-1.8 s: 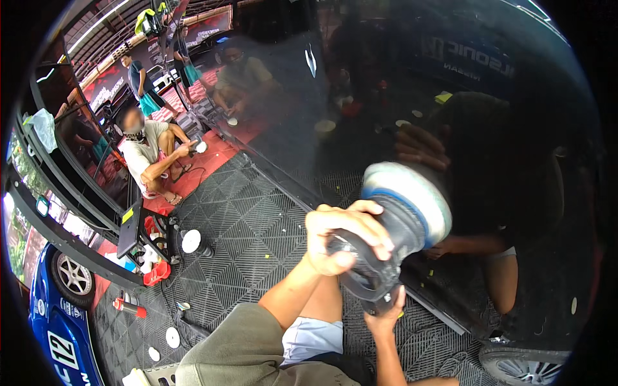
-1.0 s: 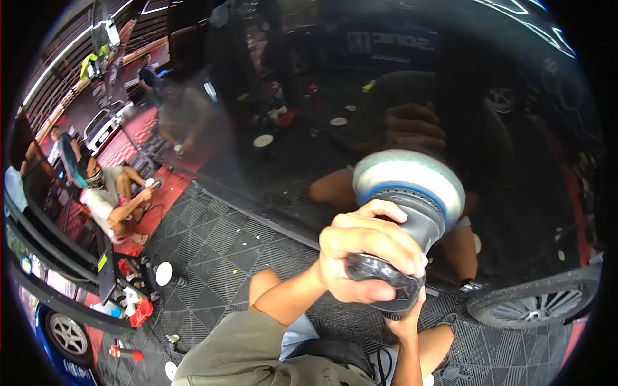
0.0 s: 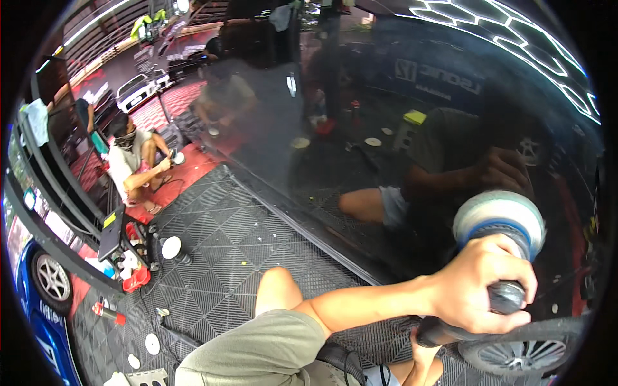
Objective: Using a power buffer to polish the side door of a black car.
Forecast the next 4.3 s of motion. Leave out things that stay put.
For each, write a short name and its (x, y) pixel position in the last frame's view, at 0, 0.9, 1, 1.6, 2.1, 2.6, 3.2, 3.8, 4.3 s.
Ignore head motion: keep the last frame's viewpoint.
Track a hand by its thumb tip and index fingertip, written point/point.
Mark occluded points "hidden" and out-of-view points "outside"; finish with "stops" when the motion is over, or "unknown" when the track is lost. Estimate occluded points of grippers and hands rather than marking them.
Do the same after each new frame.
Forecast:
black power buffer with white and blue pad: (488, 270) (333, 183) (374, 193) (537, 283) (525, 258) (378, 155) (425, 146) (589, 259) (564, 283)
left hand: (515, 319)/(520, 302) (268, 153)/(300, 143) (341, 182)/(364, 163) unknown
right hand: (411, 328)/(430, 320) (337, 277)/(373, 245) (355, 293)/(395, 261) (441, 347)/(466, 330) (433, 330)/(459, 318) (364, 275)/(411, 248) (397, 296)/(453, 256) (472, 349)/(533, 319) (459, 356)/(516, 333)

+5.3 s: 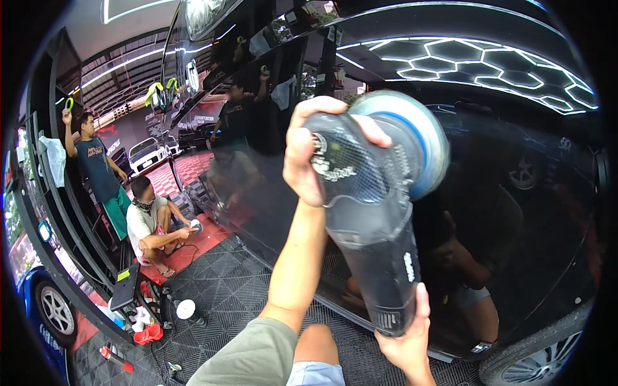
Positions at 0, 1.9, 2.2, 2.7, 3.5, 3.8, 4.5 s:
black power buffer with white and blue pad: (375, 198) (517, 267) (405, 230) (312, 211) (543, 292) (558, 306) (346, 235)
left hand: (290, 136)/(335, 98) (556, 237)/(564, 204) (347, 191)/(397, 147) (238, 176)/(265, 154) (571, 290)/(579, 269) unknown
right hand: (379, 319)/(425, 280) (448, 365)/(484, 340) (389, 347)/(434, 310) (335, 311)/(359, 275) (461, 380)/(497, 351) (480, 382)/(494, 371) (358, 328)/(390, 297)

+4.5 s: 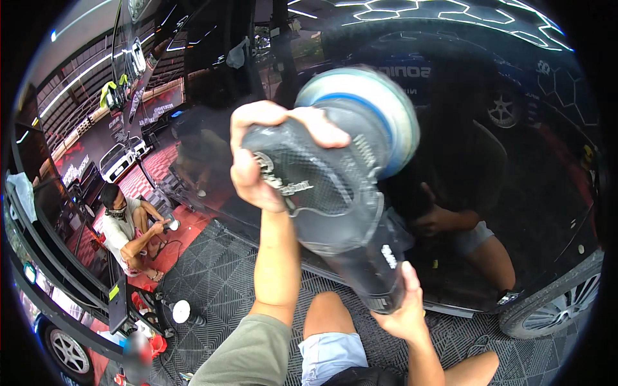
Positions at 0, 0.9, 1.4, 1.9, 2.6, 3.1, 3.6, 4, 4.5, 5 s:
black power buffer with white and blue pad: (338, 183) (526, 238) (555, 250) (407, 222) (324, 216) (508, 254) (545, 270) (443, 238) (304, 221) (385, 246)
left hand: (222, 160)/(272, 105) (554, 263)/(579, 213) unknown
right hand: (371, 302)/(406, 259) (467, 342)/(512, 301) (486, 344)/(505, 319) (398, 322)/(440, 291) (347, 299)/(373, 267) (432, 327)/(486, 293) (448, 325)/(489, 298) (398, 319)/(443, 289) (334, 294)/(354, 268) (376, 315)/(407, 287)

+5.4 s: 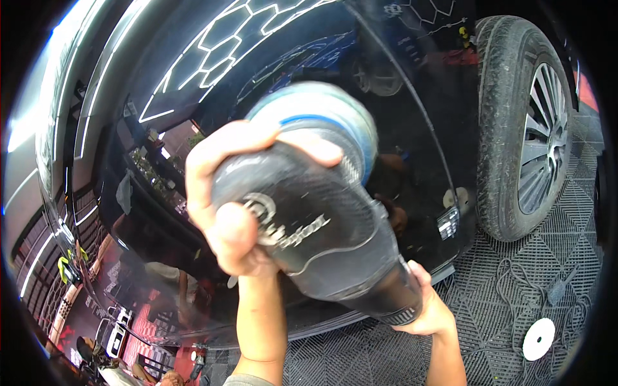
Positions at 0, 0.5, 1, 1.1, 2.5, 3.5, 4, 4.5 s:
black power buffer with white and blue pad: (314, 207) (413, 184) (225, 292) (216, 299) (355, 235) (210, 314) (210, 317) (316, 265)
left hand: (218, 224)/(245, 123) (427, 106)/(420, 52) (158, 320)/(160, 281) (156, 327)/(156, 290) (332, 280)/(338, 193) (161, 339)/(161, 308) (159, 346)/(161, 315) (282, 330)/(292, 254)
right hand: (382, 329)/(401, 260) (407, 314)/(428, 255) (323, 350)/(315, 310) (315, 356)/(302, 318) (401, 335)/(422, 272) (298, 355)/(284, 325) (294, 359)/(281, 325) (370, 344)/(382, 288)

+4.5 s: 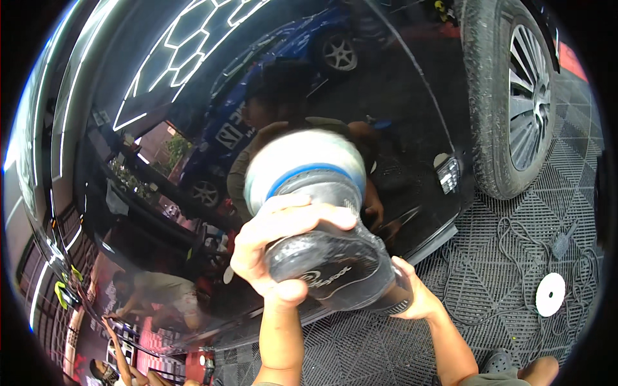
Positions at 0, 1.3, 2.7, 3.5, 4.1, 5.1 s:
black power buffer with white and blue pad: (321, 232) (364, 73) (387, 117) (429, 170) (387, 220) (221, 320)
left hand: (296, 305)/(296, 207) outside outside (483, 76)/(460, 53) (402, 243)/(402, 189) (170, 346)/(179, 316)
right hand: (386, 317)/(392, 255) (408, 278)/(418, 181) (416, 293)/(428, 201) (414, 301)/(431, 226) (394, 312)/(404, 270) (309, 349)/(292, 316)

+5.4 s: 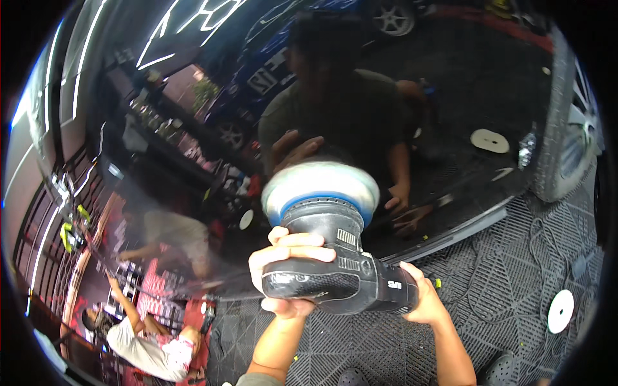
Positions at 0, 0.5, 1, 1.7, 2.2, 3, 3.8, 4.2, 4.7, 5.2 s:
black power buffer with white and blue pad: (326, 251) (444, 187) (465, 165) (277, 279) (245, 290) (343, 253) (454, 199) (388, 236) (344, 263) (292, 279)
left hand: (263, 315)/(289, 245) (515, 247)/(491, 155) (571, 197)/(532, 114) (221, 315)/(226, 269) (199, 315)/(210, 286) (328, 319)/(327, 251) (529, 233)/(506, 178) (423, 300)/(397, 234) (308, 329)/(311, 276) (244, 324)/(255, 283)
right hand: (398, 308)/(402, 261) (458, 284)/(466, 231) (460, 281)/(468, 226) (347, 314)/(346, 281) (317, 317)/(309, 290) (394, 305)/(395, 267) (430, 287)/(445, 238) (411, 296)/(420, 255) (381, 306)/(387, 269) (348, 309)/(347, 279)

